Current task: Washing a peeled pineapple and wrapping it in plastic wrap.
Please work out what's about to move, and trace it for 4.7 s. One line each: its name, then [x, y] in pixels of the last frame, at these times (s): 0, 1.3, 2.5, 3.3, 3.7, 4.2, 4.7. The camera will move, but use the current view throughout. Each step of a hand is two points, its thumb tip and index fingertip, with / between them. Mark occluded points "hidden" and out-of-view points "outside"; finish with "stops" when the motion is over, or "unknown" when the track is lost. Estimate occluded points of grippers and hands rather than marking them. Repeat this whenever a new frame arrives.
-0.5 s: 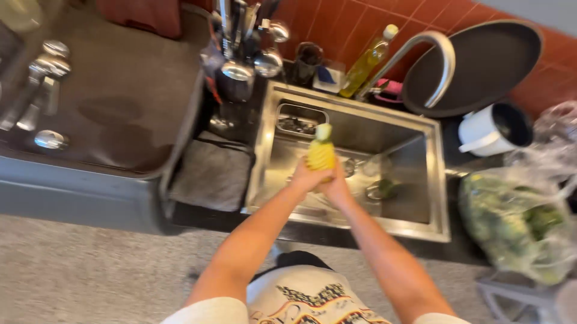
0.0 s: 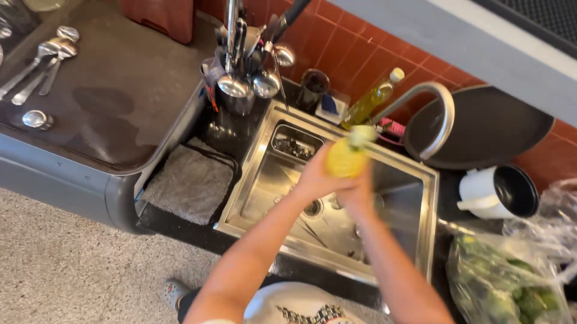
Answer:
peeled spiral-cut pineapple: [346, 157] [368, 169] [312, 165] outside outside outside outside
left hand: [357, 180]/[344, 148] [380, 194]/[360, 157] [320, 189]/[299, 163] outside outside outside outside
right hand: [332, 179]/[349, 151] [352, 187]/[373, 159] [299, 194]/[314, 165] outside outside outside outside

